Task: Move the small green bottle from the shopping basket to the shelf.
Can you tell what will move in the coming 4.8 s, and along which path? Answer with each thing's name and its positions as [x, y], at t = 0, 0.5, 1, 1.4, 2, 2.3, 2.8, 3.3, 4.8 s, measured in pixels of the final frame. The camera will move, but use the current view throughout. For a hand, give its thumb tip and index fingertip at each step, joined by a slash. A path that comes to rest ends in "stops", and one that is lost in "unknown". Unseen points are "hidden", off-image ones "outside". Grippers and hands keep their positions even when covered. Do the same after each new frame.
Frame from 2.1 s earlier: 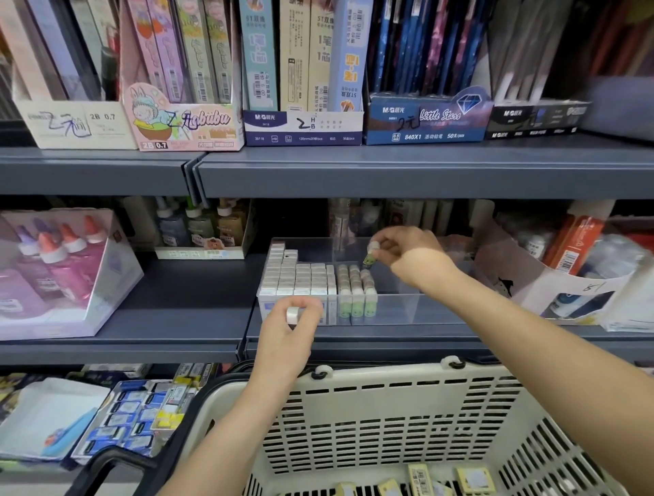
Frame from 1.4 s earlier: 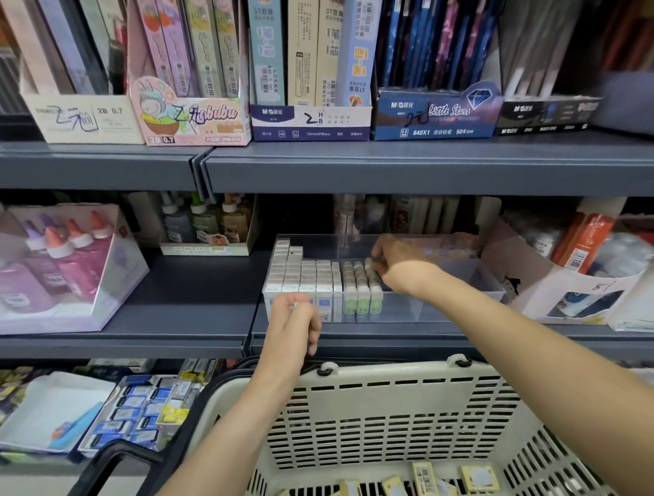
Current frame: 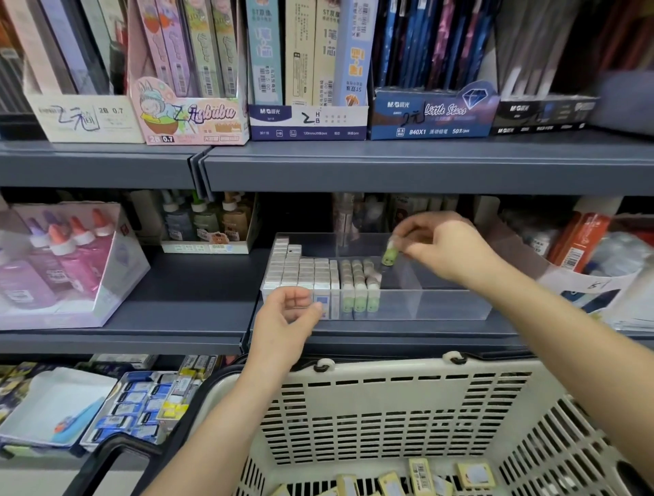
small green bottle with white cap: [391, 252] [386, 298] stops
left hand: [321, 304]/[311, 291] [321, 306]/[320, 297] [323, 307]/[322, 299] [324, 308]/[322, 301] [358, 377]/[362, 373] outside outside outside outside
right hand: [393, 247]/[394, 252] [394, 270]/[387, 280] [382, 272]/[380, 285] [375, 270]/[376, 288] [401, 374]/[396, 385] outside outside outside outside

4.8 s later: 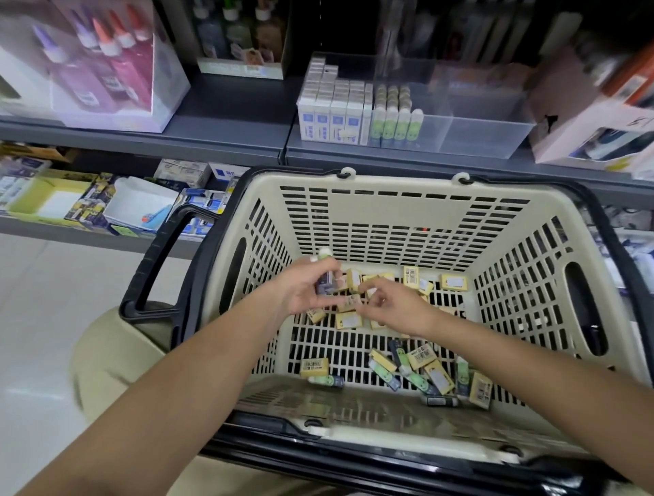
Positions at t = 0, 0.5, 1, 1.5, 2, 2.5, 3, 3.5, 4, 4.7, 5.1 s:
bunch of small green and navy bottles: [326, 276] [325, 284] [341, 297] [344, 302] [346, 306] [345, 304] [354, 312] [347, 307] [344, 289] [366, 146] [360, 128]
small green bottle with white cap: [325, 380] [325, 380] [364, 294] hidden hidden hidden hidden hidden hidden hidden hidden
small green bottle with white cap: [400, 354] [400, 354] [400, 354] [395, 351] [395, 353] [396, 329] [373, 307] hidden hidden hidden hidden
small green bottle with white cap: [384, 374] [384, 374] [384, 374] [384, 374] [384, 374] [384, 374] [384, 374] [376, 373] [377, 339] [440, 132] [423, 93]
left hand: [344, 273]/[340, 269] [342, 285]/[340, 274] [368, 292]/[360, 291] [366, 302]/[358, 291] [366, 308]/[357, 293] [366, 305]/[358, 291] [373, 323]/[369, 302] [362, 313]/[358, 294] [360, 293]/[356, 274] [380, 155]/[377, 128] [375, 138]/[369, 114]
right hand: [350, 320]/[348, 300] [333, 379]/[341, 369] [363, 308]/[367, 303] [394, 369]/[414, 357] [389, 374]/[402, 339] [408, 334]/[415, 333] [372, 315]/[372, 304] [384, 385]/[406, 369] [384, 347]/[384, 334] [437, 136]/[430, 134] [431, 91]/[420, 96]

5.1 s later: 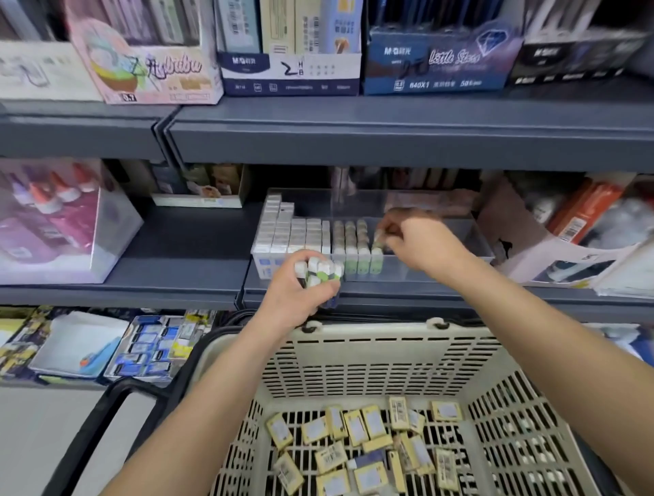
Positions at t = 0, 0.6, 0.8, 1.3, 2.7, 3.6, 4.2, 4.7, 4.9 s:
bunch of small green and navy bottles: [319, 276] [323, 273] [332, 275] [321, 269] [340, 281] [322, 274] [333, 275] [316, 273] [310, 274]
small green bottle with white cap: hidden [341, 270] [354, 269] [390, 215] hidden hidden hidden hidden hidden
small green bottle with white cap: hidden hidden hidden hidden [358, 280] [379, 235] hidden hidden hidden
small green bottle with white cap: hidden hidden hidden hidden hidden hidden [356, 268] [389, 222] [386, 207]
left hand: [336, 283]/[327, 263] [339, 279]/[331, 260] [354, 282]/[344, 261] [346, 277]/[333, 259] [370, 292]/[352, 271] [353, 280]/[342, 269] [365, 282]/[366, 278] [346, 257]/[337, 264] [342, 256]/[327, 270]
right hand: [387, 230]/[377, 233] [358, 244]/[361, 251] [346, 270]/[354, 274] [392, 214]/[390, 213] [361, 279]/[363, 276] [376, 226]/[380, 230] [352, 267]/[345, 264] [402, 214]/[397, 215] [393, 202]/[389, 201]

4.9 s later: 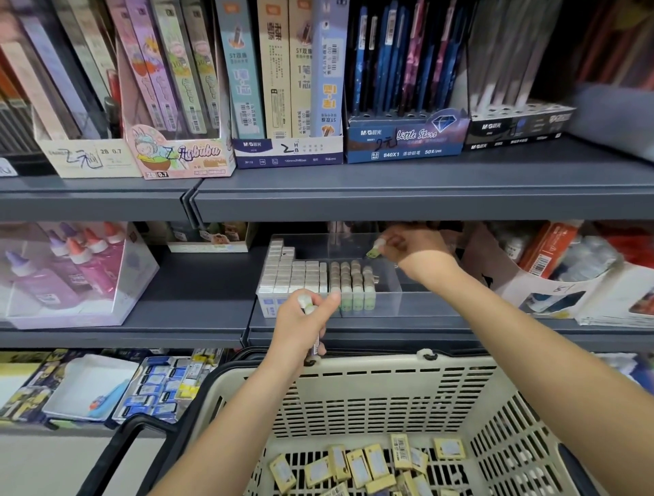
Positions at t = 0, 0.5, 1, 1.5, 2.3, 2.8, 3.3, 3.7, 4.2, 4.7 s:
bunch of small green and navy bottles: [309, 312] [308, 314] [310, 314] [326, 315] hidden hidden hidden hidden hidden hidden
small green bottle with white cap: [375, 250] [373, 251] [367, 267] hidden hidden hidden hidden hidden hidden hidden
small green bottle with white cap: hidden hidden hidden hidden [397, 271] [380, 297] stops
small green bottle with white cap: hidden hidden hidden hidden [337, 302] [332, 301] [369, 313] [386, 271] [380, 286] hidden
left hand: [336, 295]/[324, 308] [339, 302]/[322, 311] [339, 301]/[320, 313] [352, 287]/[353, 307] [345, 309]/[349, 296] [347, 307]/[346, 299] [385, 325]/[378, 320] [336, 328]/[331, 319] [330, 332]/[328, 321] [397, 448]/[393, 422]
right hand: [381, 245]/[377, 244] [381, 242]/[375, 243] [372, 262]/[367, 259] [341, 329]/[343, 313] [399, 263]/[396, 260] [379, 279]/[373, 280] [369, 306]/[370, 306] [391, 257]/[392, 257] [386, 276]/[381, 276] [421, 463]/[410, 433]

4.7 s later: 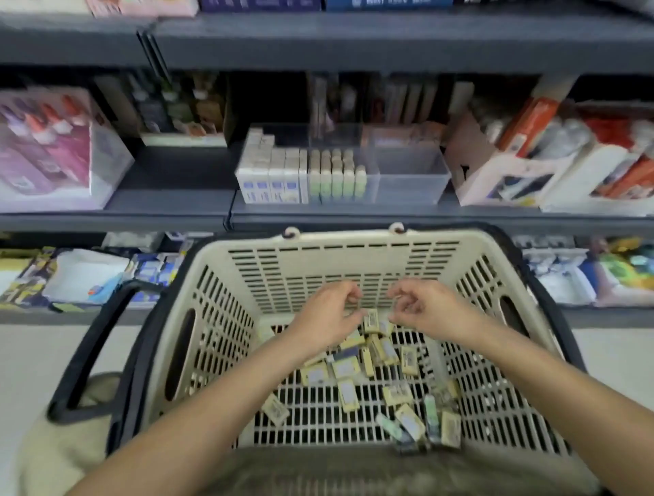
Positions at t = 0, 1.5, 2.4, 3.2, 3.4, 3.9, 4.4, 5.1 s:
bunch of small green and navy bottles: hidden [312, 360] [330, 365] [337, 370] [340, 372] [337, 378] [336, 372] [334, 348]
small green bottle with white cap: [390, 426] [390, 426] [390, 426] [356, 372] [352, 367] hidden hidden hidden
small green bottle with white cap: [432, 416] [432, 416] [432, 416] [432, 416] [432, 416] [432, 423] [431, 422] [348, 357]
left hand: [366, 307]/[364, 290] [315, 354]/[314, 354] [341, 356]/[341, 354] [354, 366]/[351, 361] [361, 381]/[360, 369] [352, 389]/[350, 372] [352, 383]/[348, 365] [354, 349]/[344, 337]
right hand: [385, 315]/[378, 296] [362, 351]/[348, 352] [406, 413]/[419, 409] [348, 362]/[357, 370] [347, 353]/[355, 368] [430, 399]/[422, 395] [427, 407]/[429, 400] [352, 357]/[352, 356]

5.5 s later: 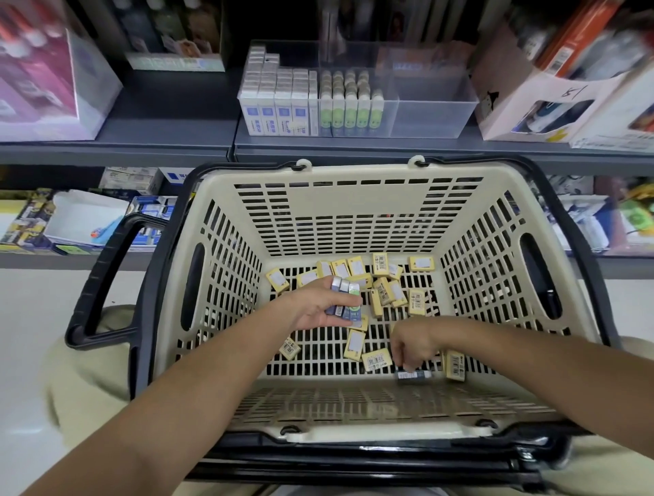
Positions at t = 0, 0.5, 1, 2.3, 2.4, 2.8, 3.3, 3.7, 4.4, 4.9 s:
bunch of small green and navy bottles: [346, 301] [341, 297] [335, 248] [322, 116] [322, 116] [325, 112] [347, 116] [322, 108] [326, 108] [328, 107]
small green and navy bottle with white cap: [413, 375] [390, 333] [373, 241] [377, 73] [376, 74] hidden hidden hidden hidden hidden
small green bottle with white cap: hidden hidden hidden hidden hidden hidden [361, 109] [394, 48] [377, 83] hidden
small green bottle with white cap: hidden hidden hidden hidden hidden hidden hidden [332, 106] [336, 105] [376, 71]
left hand: [362, 304]/[355, 290] [359, 302]/[353, 287] [356, 246]/[347, 235] [342, 128]/[330, 105] [342, 126]/[329, 105] [346, 117]/[335, 106] [367, 129]/[357, 108] [340, 110]/[329, 102] [342, 112]/[334, 107] [345, 112]/[344, 102]
right hand: [405, 370]/[398, 364] [376, 330]/[375, 328] [362, 244]/[365, 241] [381, 83]/[374, 86] [382, 86]/[378, 94] [377, 72]/[371, 76] [360, 98]/[365, 91] [400, 34]/[399, 31] [377, 68]/[369, 74] [379, 57]/[379, 54]

